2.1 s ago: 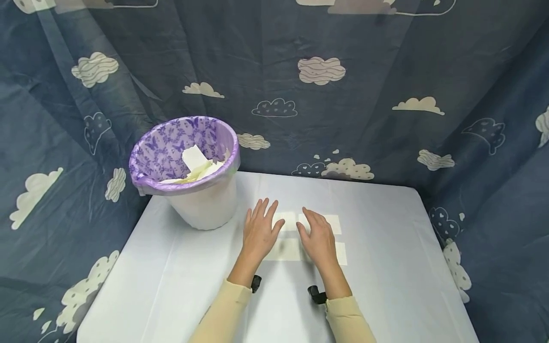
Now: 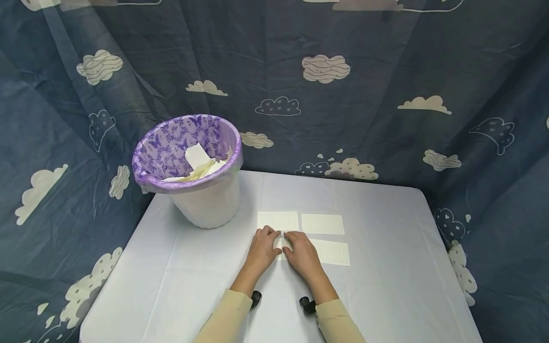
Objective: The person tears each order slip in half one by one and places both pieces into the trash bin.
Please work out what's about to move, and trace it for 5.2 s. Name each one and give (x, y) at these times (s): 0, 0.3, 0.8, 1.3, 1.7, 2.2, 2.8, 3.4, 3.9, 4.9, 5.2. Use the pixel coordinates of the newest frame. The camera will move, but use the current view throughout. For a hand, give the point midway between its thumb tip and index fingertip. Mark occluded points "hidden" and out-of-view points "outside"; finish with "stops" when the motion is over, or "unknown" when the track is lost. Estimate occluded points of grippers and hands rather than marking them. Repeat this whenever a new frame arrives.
white paper order slip: (281, 249) (281, 249) (280, 250) (281, 251) (281, 251) (281, 251) (284, 251) (291, 244) (294, 248) stops
left hand: (289, 240) (289, 241) (289, 243) (289, 245) (288, 244) (288, 239) (291, 235) (300, 229) stops
right hand: (292, 240) (291, 241) (290, 241) (290, 243) (291, 247) (293, 245) (294, 236) (302, 230) (304, 233) stops

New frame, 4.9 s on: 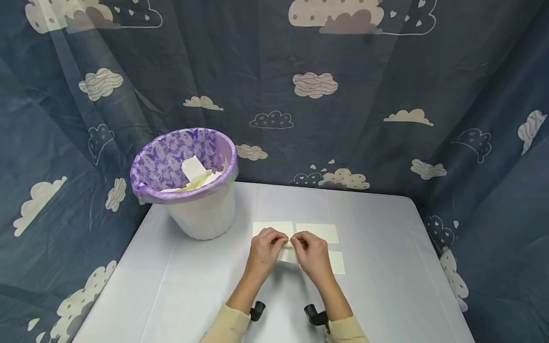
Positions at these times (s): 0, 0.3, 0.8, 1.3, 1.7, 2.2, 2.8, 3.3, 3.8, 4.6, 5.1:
white paper order slip: (288, 253) (289, 253) (287, 253) (288, 251) (288, 251) (290, 252) (297, 246) (299, 237) (293, 207) (247, 170) (224, 164)
left hand: (296, 238) (296, 237) (291, 236) (287, 235) (283, 234) (280, 232) (273, 231) (270, 229) (266, 213) (225, 172) (207, 167)
right hand: (301, 238) (301, 238) (301, 239) (304, 240) (307, 240) (308, 240) (317, 240) (318, 234) (306, 212) (264, 178) (240, 167)

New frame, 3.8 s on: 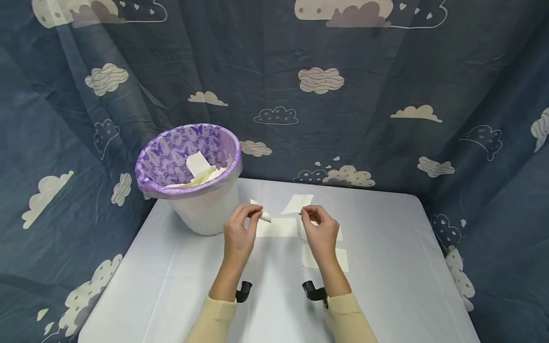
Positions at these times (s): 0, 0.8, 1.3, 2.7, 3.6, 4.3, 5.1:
white paper order slip: (297, 204) (251, 166) (228, 160) (207, 168) stops
left hand: (270, 210) (229, 168) (211, 163) (225, 166) (278, 203) (284, 215) (283, 219)
right hand: (311, 209) (268, 174) (245, 163) (236, 170) (290, 204) (291, 215) (290, 219)

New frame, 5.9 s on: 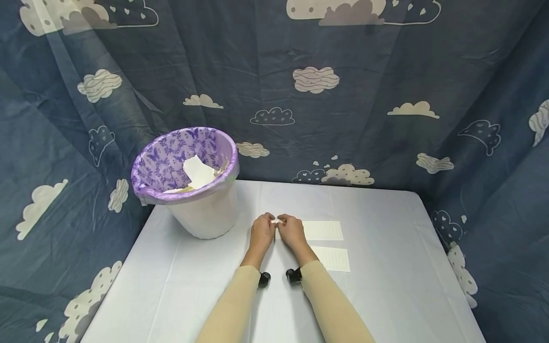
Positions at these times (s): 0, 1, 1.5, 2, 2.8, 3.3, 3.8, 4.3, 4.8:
white paper order slip: (277, 229) (288, 229) (294, 233) (295, 233) (297, 232) (301, 226) (300, 222) stops
left hand: (283, 221) (293, 218) (300, 224) (303, 226) (300, 227) (296, 225) (288, 222) (282, 221) (278, 220)
right hand: (286, 220) (296, 219) (303, 226) (305, 227) (308, 228) (311, 228) (312, 230) (314, 232) (318, 233)

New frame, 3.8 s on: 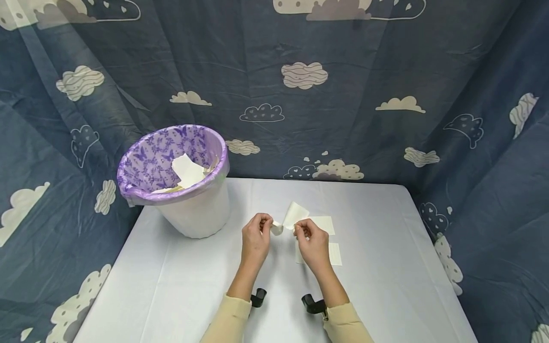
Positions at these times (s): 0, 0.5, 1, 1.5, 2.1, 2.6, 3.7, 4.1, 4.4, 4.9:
white paper order slip: (292, 219) (293, 218) (295, 218) (302, 214) (286, 189) (246, 160) (195, 168) (197, 167) (205, 165) (205, 165)
left hand: (280, 219) (274, 218) (270, 217) (270, 218) (260, 204) (228, 176) (188, 167) (190, 167) (207, 169) (262, 181)
right hand: (303, 226) (306, 228) (310, 229) (314, 224) (297, 200) (261, 171) (212, 158) (218, 157) (237, 161) (282, 178)

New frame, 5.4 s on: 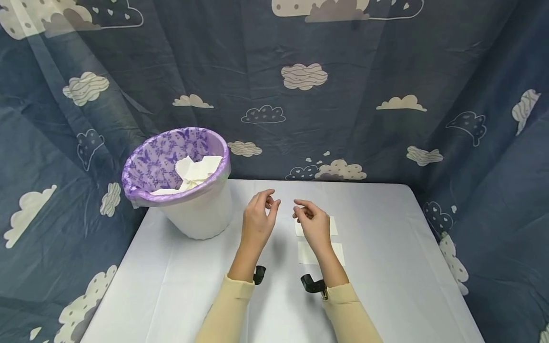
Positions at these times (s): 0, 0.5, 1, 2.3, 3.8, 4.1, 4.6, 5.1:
white paper order slip: (321, 253) (321, 253) (321, 253) (319, 253) (303, 230) (294, 224) (286, 224) (286, 223)
left hand: (285, 196) (310, 222) (317, 235) (324, 244) (310, 227) (300, 220) (295, 215) (292, 213)
right hand: (303, 203) (321, 227) (330, 237) (331, 243) (314, 228) (304, 221) (299, 216) (301, 216)

